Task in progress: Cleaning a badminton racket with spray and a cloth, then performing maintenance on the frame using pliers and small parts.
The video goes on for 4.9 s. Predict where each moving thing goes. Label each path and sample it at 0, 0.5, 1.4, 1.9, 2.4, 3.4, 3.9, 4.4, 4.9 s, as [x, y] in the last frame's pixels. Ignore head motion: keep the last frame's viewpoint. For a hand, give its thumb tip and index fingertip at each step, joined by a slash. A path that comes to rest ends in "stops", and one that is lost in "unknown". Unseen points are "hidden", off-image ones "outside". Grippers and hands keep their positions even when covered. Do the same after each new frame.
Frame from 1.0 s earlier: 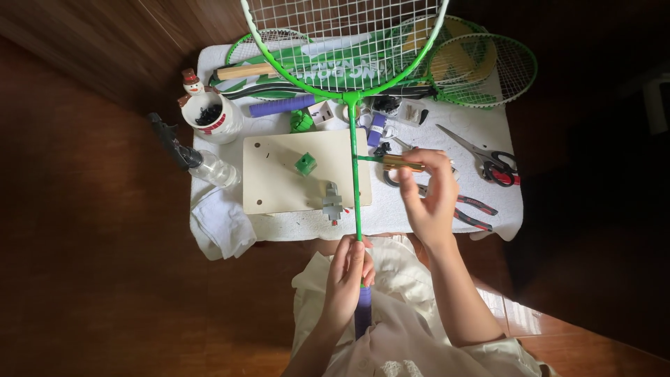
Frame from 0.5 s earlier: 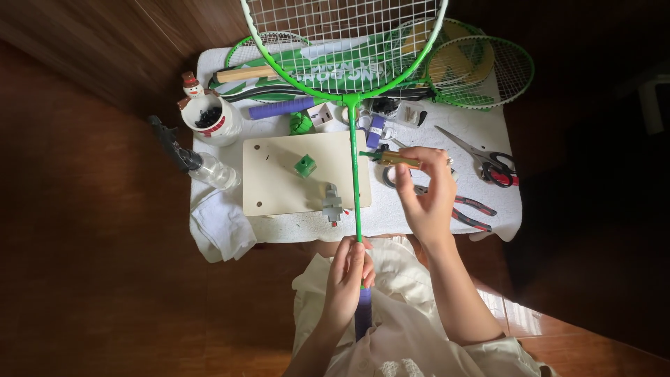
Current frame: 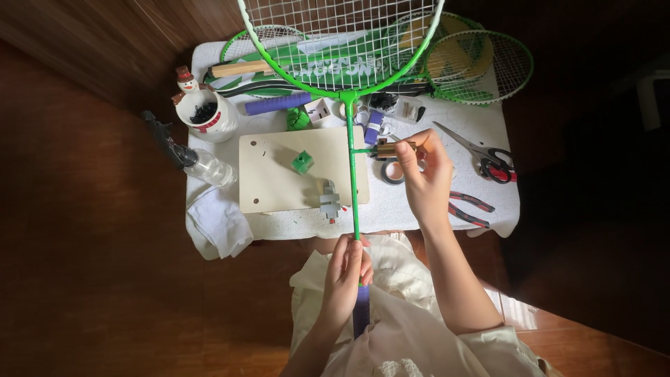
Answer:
green and white badminton racket with purple grip: [350, 118] [349, 119] [350, 119] [348, 118] [341, 102] [345, 124] stops
nail polish brush with gold cap: [390, 150] [391, 147] [393, 141] [389, 148] [401, 140] [368, 159] [371, 168] [380, 167] [384, 178]
left hand: [358, 244]/[368, 249] [358, 245]/[368, 250] [357, 244]/[368, 250] [356, 243]/[367, 248] [353, 213]/[361, 217] [355, 224]/[365, 230] [356, 225]/[365, 230] [355, 227]/[366, 233] [354, 230]/[366, 239]
right hand: [399, 144]/[404, 150] [400, 142]/[406, 151] [403, 135]/[413, 148] [403, 140]/[413, 151] [407, 147]/[414, 138] [371, 172]/[384, 162] [373, 179]/[385, 170] [385, 173]/[396, 169] [393, 177]/[401, 173]

